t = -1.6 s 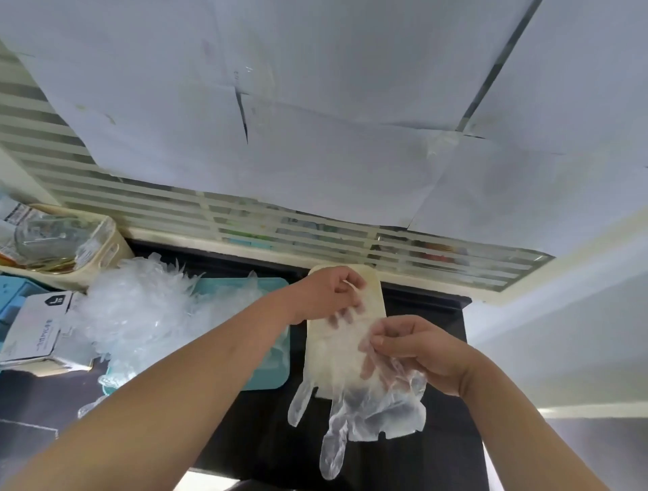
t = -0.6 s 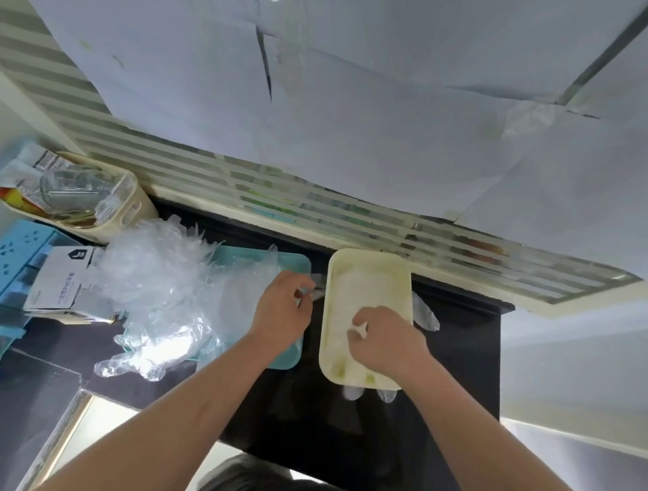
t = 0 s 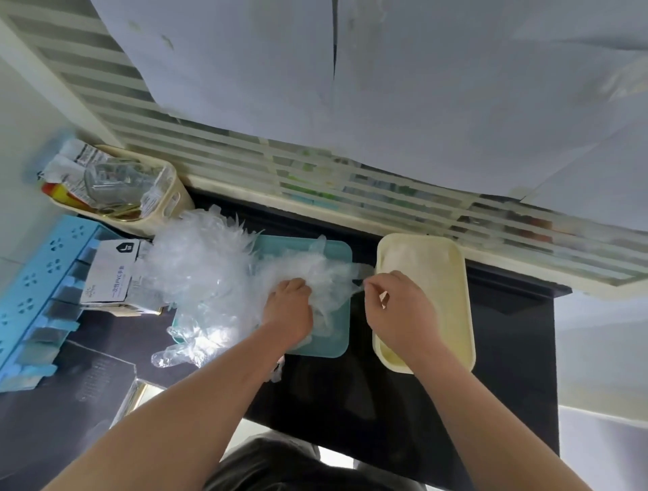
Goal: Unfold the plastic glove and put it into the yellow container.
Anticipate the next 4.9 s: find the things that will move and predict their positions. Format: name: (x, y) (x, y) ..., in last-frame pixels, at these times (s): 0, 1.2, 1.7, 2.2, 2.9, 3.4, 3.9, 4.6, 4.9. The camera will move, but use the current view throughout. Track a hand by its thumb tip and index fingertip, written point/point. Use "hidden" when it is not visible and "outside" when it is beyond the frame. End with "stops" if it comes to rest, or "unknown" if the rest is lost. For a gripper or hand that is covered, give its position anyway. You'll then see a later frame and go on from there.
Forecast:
clear plastic glove: (329, 278) (351, 281) (319, 267) (347, 279) (484, 380) (462, 334) (495, 342) (441, 314) (434, 317)
left hand: (308, 304)/(310, 286) (301, 307)/(312, 287) (282, 243)/(288, 257) (346, 280)/(353, 275) (432, 328)/(439, 311) (402, 291)/(399, 283) (408, 285)/(419, 280) (411, 280)/(396, 266) (400, 281)/(393, 269)
right hand: (372, 285)/(365, 283) (369, 280)/(374, 273) (366, 279)/(365, 272) (349, 285)/(353, 272) (454, 333)/(450, 334) (453, 310)/(454, 304) (540, 352)/(525, 353) (407, 261)/(397, 247) (421, 280)/(412, 261)

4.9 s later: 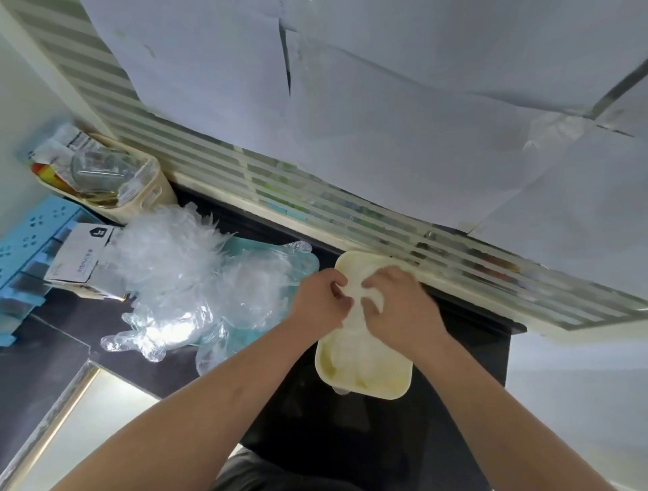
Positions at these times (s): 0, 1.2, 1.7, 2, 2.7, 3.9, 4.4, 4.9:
clear plastic glove: (362, 334) (346, 302) (346, 302) (346, 302) (346, 302) (346, 302) hidden hidden
clear plastic glove: hidden (265, 275) (246, 306) (265, 315) (298, 315) (274, 295) (312, 299) (364, 327)
small wad of clear plastic gloves: (253, 285) (241, 304) (210, 318) (224, 315) (268, 301) (242, 309) stops
left hand: (349, 298)/(345, 285) (242, 291)/(251, 287) (233, 278)/(239, 273) (248, 271)/(254, 275) (251, 286)/(256, 278) (212, 211)/(248, 241) (290, 261)/(289, 268) (313, 281)/(316, 293)
right hand: (366, 298)/(362, 279) (245, 297)/(263, 239) (244, 276)/(248, 288) (256, 285)/(258, 289) (278, 297)/(271, 302) (254, 293)/(255, 287) (317, 323)/(305, 313) (396, 339)/(390, 345)

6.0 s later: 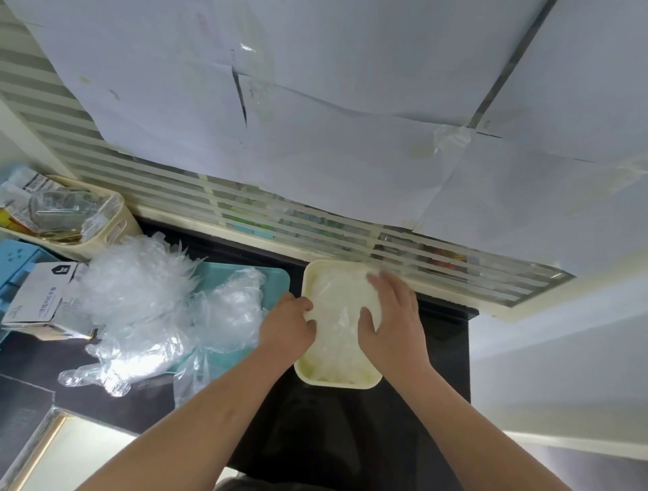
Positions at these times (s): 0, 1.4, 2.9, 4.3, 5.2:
clear plastic glove: hidden (191, 311) (172, 249) (357, 325) (341, 305)
small wad of clear plastic gloves: (229, 312) (239, 292) stops
left hand: (312, 315)/(310, 302) (202, 337)/(212, 332) (262, 285)/(260, 269) (333, 308)/(338, 299) (339, 337)/(343, 303)
right hand: (360, 307)/(364, 274) (249, 325)/(253, 323) (257, 263)/(251, 269) (366, 316)/(367, 302) (359, 299)/(370, 281)

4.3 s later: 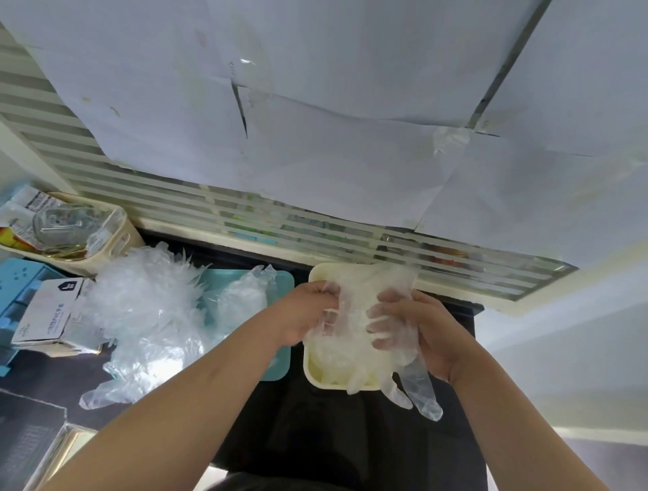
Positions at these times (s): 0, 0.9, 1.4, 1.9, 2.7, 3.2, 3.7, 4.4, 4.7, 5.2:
clear plastic glove: (370, 329) (350, 309) (332, 313) (294, 296) (294, 296) (294, 296) (294, 296) (294, 296) hidden hidden
clear plastic glove: hidden hidden hidden hidden (237, 304) (262, 321) (276, 367) (253, 340) (261, 313) (313, 342)
left hand: (341, 311)/(345, 302) (347, 339)/(350, 305) (324, 301)/(332, 295) (229, 351)/(239, 343) (214, 324)/(217, 296) (241, 340)/(240, 342) (240, 342)/(234, 349) (216, 293)/(228, 288) (233, 303)/(243, 302) (251, 278)/(267, 276)
right hand: (375, 318)/(375, 304) (366, 301)/(376, 281) (356, 323)/(354, 306) (269, 321)/(258, 316) (274, 296)/(272, 288) (286, 289)/(277, 286) (291, 313)/(284, 319) (286, 297)/(277, 299) (310, 291)/(300, 287) (331, 313)/(323, 317)

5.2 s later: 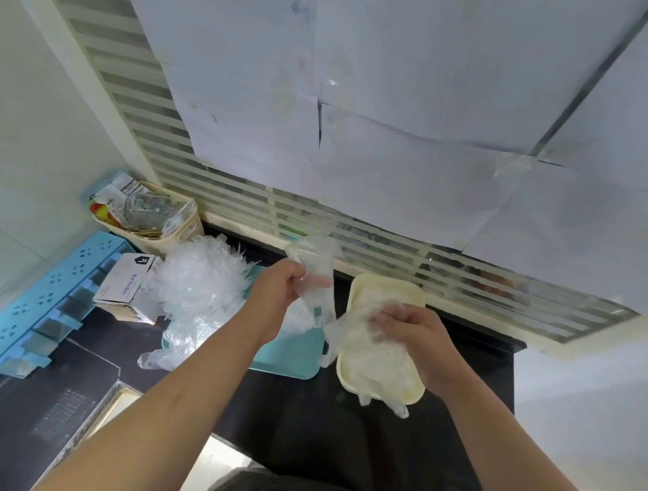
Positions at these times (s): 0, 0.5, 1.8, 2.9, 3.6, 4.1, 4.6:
clear plastic glove: (359, 334) (379, 358) (382, 324) (380, 312) stops
clear plastic glove: hidden hidden hidden (290, 301) (322, 299) (329, 309) (297, 293)
small wad of clear plastic gloves: (296, 316) (296, 316) (296, 316) (281, 318) (299, 322) (291, 324) (290, 344)
left hand: (305, 271)/(318, 272) (360, 309)/(356, 302) (358, 309)/(366, 309) (276, 308)/(279, 302) (284, 342)/(288, 319) (284, 302)/(283, 296) (269, 272)/(263, 275)
right hand: (375, 315)/(368, 317) (387, 323)/(377, 330) (395, 324)/(389, 303) (289, 322)/(307, 287) (316, 299)/(320, 300) (329, 302)/(327, 303) (303, 289)/(297, 283)

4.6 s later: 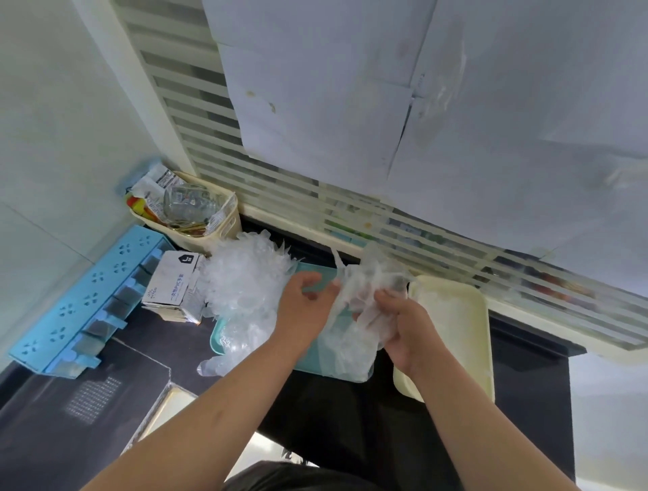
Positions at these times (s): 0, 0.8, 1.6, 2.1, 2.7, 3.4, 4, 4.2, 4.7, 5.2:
clear plastic glove: (364, 302) (361, 311) (383, 295) (363, 274) (374, 285) (413, 302) (478, 374) (472, 363) (446, 341) (450, 343)
left hand: (336, 281)/(326, 281) (344, 319)/(332, 324) (382, 305)/(378, 297) (302, 246)/(311, 259) (358, 260)/(361, 269) (405, 283)/(404, 290) (458, 325)/(460, 317) (440, 320)/(442, 314) (420, 283)/(414, 287) (422, 334)/(419, 337)
right hand: (372, 298)/(363, 291) (365, 315)/(362, 277) (393, 303)/(380, 293) (401, 299)/(394, 298) (404, 307)/(393, 323) (445, 307)/(442, 305) (511, 341)/(503, 340) (515, 347)/(514, 348) (471, 311)/(479, 313) (475, 323)/(477, 294)

